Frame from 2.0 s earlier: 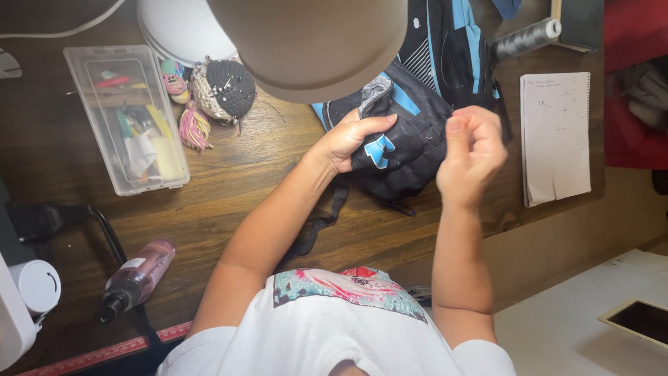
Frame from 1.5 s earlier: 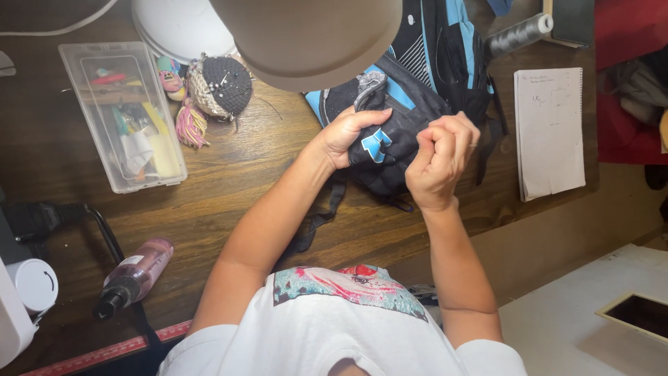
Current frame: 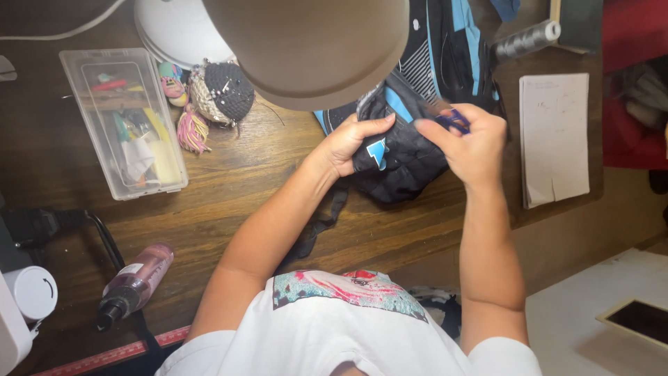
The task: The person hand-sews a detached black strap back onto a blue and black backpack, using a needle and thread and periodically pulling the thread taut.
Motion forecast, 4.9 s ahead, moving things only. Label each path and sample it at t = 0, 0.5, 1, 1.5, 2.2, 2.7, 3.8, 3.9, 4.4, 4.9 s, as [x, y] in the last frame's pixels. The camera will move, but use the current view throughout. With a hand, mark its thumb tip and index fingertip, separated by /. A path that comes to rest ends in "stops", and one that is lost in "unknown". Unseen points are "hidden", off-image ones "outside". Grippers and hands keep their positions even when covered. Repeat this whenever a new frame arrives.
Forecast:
black and blue backpack: [420, 96] [413, 96] [414, 96] [413, 95] [410, 93] [414, 93] [411, 102] [413, 100] [406, 106] [410, 115]
blue-handled thread snips: [449, 117] [495, 155] [414, 174] [422, 151] [418, 144] [437, 221] [449, 230] stops
left hand: [401, 119]/[401, 115] [392, 112]/[402, 112] [386, 115]/[397, 112] [383, 109]/[396, 114] [383, 108]/[399, 113] [399, 129]/[391, 121] [366, 138]/[362, 119] [369, 136]/[365, 119] [379, 155]/[365, 123] [387, 142]/[389, 143]
right hand: [418, 124]/[442, 113] [471, 144]/[465, 160] [432, 159]/[406, 182] [409, 156]/[427, 166] [409, 142]/[425, 162] [426, 217]/[433, 232] [369, 132]/[388, 148] [378, 126]/[400, 137] [410, 96]/[427, 107] [445, 137]/[444, 129]

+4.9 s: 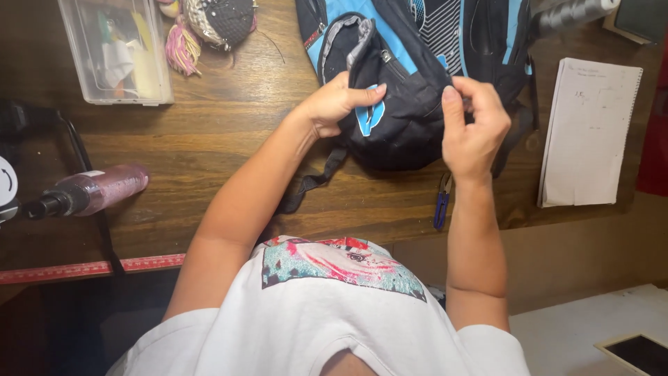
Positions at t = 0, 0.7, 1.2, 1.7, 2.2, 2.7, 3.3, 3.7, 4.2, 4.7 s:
black and blue backpack: [417, 61] [419, 58] [434, 25] [440, 30] [441, 29] [437, 41] [436, 49] [439, 60] [437, 59] [440, 70]
left hand: [387, 91]/[390, 94] [343, 12]/[375, 37] [410, 79]/[419, 71] [406, 110]/[400, 87] [407, 81]/[391, 87] [386, 89]/[362, 85] [383, 139]/[373, 128] [379, 128]/[386, 131] [382, 134]/[384, 130] [382, 139]/[380, 132]
right hand: [451, 89]/[453, 81] [495, 34]/[483, 38] [518, 39]/[519, 28] [436, 98]/[432, 93] [436, 109]/[422, 107] [407, 111]/[414, 114] [403, 119]/[403, 128] [405, 130]/[402, 120] [392, 129]/[401, 120] [394, 148]/[396, 136]

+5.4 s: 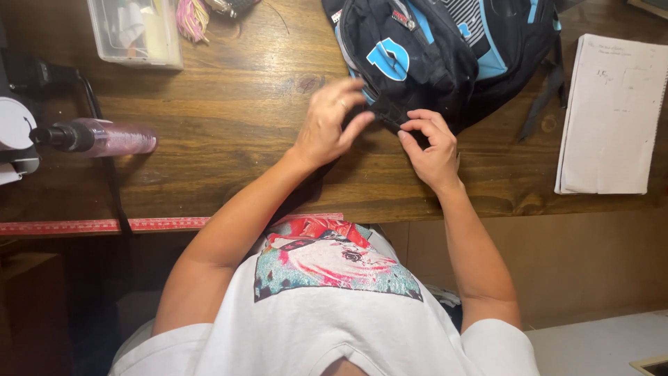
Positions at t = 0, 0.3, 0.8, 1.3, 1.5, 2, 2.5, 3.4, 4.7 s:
black and blue backpack: [440, 47] [443, 59] [443, 48] outside outside outside outside [392, 15] outside
left hand: [373, 115]/[365, 100] [372, 113]/[370, 88] [390, 107]/[384, 93] [409, 68]/[395, 69] [415, 65]/[399, 66] [413, 44]/[398, 62] [359, 195]/[349, 192] [377, 102]/[382, 89] [386, 120]/[379, 99]
right hand: [402, 132]/[403, 127] [395, 127]/[405, 116] [414, 116]/[414, 113] [431, 68]/[439, 63] [421, 71]/[439, 62] [424, 60]/[429, 58] [428, 60]/[435, 55] [408, 103]/[415, 98] outside

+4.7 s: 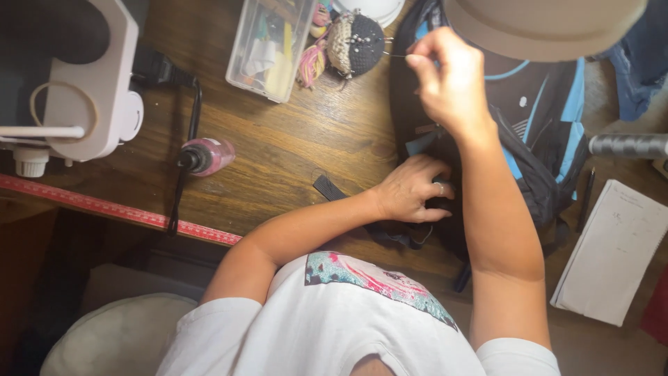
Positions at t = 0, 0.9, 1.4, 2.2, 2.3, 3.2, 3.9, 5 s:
black and blue backpack: [496, 120] [511, 148] stops
sewing needle with thread: [400, 55] [605, 150] [583, 169] [554, 192] [550, 190] hidden hidden hidden
left hand: [449, 214]/[449, 195] [508, 165]/[510, 162] [491, 175]/[497, 179] [489, 210]/[478, 205] [491, 212]/[475, 209] [466, 204]/[464, 205] [436, 216]/[442, 207] [523, 196]/[522, 208]
right hand: [415, 57]/[418, 60] [609, 160]/[603, 163] [508, 171]/[499, 180] [551, 203]/[548, 203] [546, 199]/[543, 199] [555, 210]/[548, 209] [623, 207]/[623, 216] [519, 180]/[515, 188]

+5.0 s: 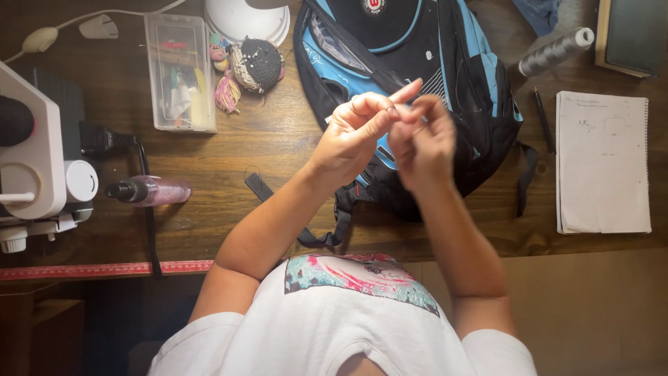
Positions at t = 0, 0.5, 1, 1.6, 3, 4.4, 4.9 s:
black and blue backpack: [407, 84] [407, 84] [407, 84] [407, 84] [407, 84] [423, 108] [416, 79]
left hand: [392, 112]/[398, 123] [397, 140]/[398, 138] [392, 149]/[383, 152] [384, 174]/[362, 167] [372, 185]/[373, 190] [393, 196]/[382, 171] [407, 135]/[392, 119]
right hand: [416, 110]/[416, 118] [441, 136]/[440, 139] [431, 136]/[431, 138] [422, 137]/[421, 140] [405, 151]/[407, 154] [476, 132]/[476, 145] [452, 107]/[454, 110]

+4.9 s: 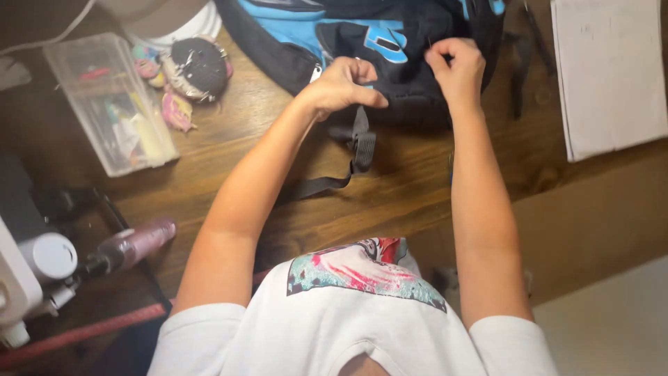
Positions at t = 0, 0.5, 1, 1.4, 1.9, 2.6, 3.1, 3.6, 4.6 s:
black and blue backpack: [381, 37] [373, 31] [375, 37] [375, 36] [374, 39] [375, 43] [369, 47] [368, 46] [358, 39]
sewing needle with thread: hidden [410, 79] [408, 80] [411, 78] [410, 75] [402, 98] [397, 113] stops
left hand: [385, 104]/[365, 91] [390, 103]/[391, 87] [390, 105]/[393, 93] [396, 99]/[398, 85] [396, 92]/[399, 84] [394, 100]/[393, 101] [398, 109]/[399, 108] [400, 101]/[401, 106] [393, 97]/[396, 107]
right hand: [430, 52]/[433, 56] [424, 84]/[413, 81] [411, 94]/[411, 92] [415, 87]/[415, 95] [419, 81]/[416, 92] [399, 134]/[403, 130] [392, 123]/[392, 124] [384, 118]/[385, 120] [382, 113]/[380, 118]

